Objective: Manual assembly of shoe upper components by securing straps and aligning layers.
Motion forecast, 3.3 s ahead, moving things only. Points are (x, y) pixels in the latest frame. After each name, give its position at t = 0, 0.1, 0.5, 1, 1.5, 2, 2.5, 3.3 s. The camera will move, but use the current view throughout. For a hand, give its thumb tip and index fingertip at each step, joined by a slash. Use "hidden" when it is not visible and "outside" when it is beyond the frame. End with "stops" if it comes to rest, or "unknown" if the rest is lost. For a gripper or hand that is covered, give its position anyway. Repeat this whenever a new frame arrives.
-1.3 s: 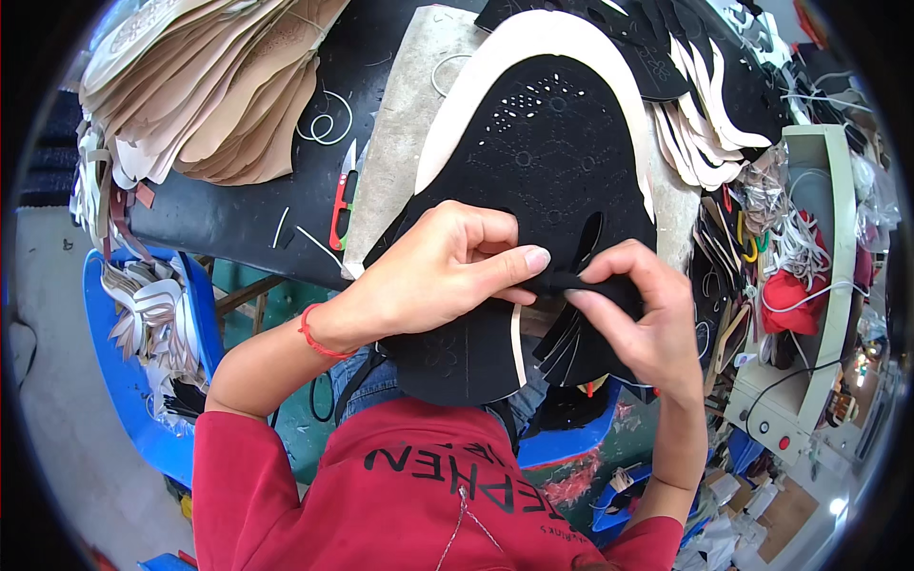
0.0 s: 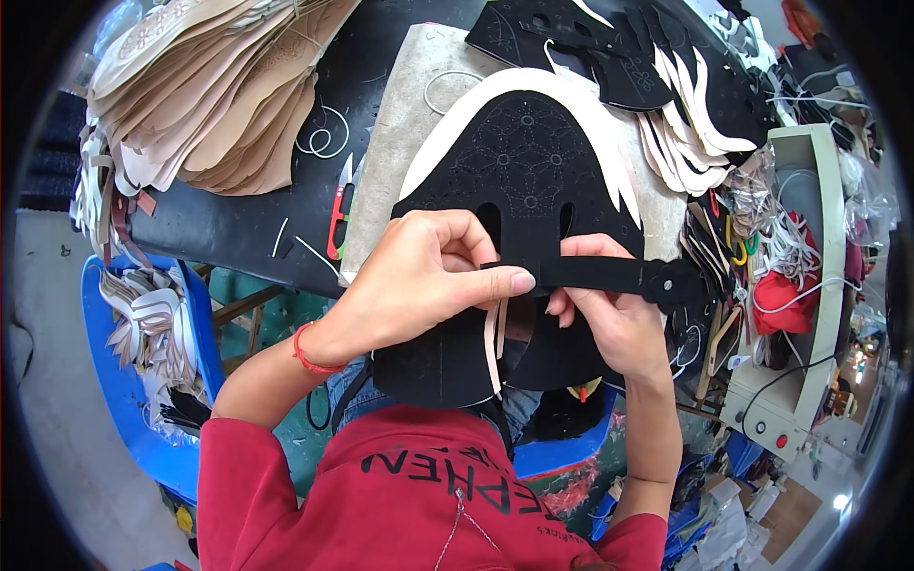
black shoe upper with white toe trim: (517, 221) (517, 217) (525, 211) (571, 40) (577, 48) stops
black strap: (607, 276) (604, 276) (601, 302) (676, 287) hidden hidden hidden hidden
black shoe upper with white toe trim: hidden hidden hidden (510, 216) (510, 216) (536, 218) (548, 197) (538, 206)
left hand: (514, 281)/(486, 269) (509, 280)/(479, 273) (517, 280)/(494, 234) (563, 13)/outside (608, 259)/(605, 235) (528, 302)/(528, 297) (568, 244)/(561, 230) (549, 286)/(537, 278)
right hand: (560, 277)/(551, 257) (554, 277)/(546, 258) (562, 292)/(559, 270) (693, 285)/(694, 275) (650, 273)/(660, 230) (553, 317)/(567, 294) (592, 254)/(591, 254) (586, 285)/(566, 291)

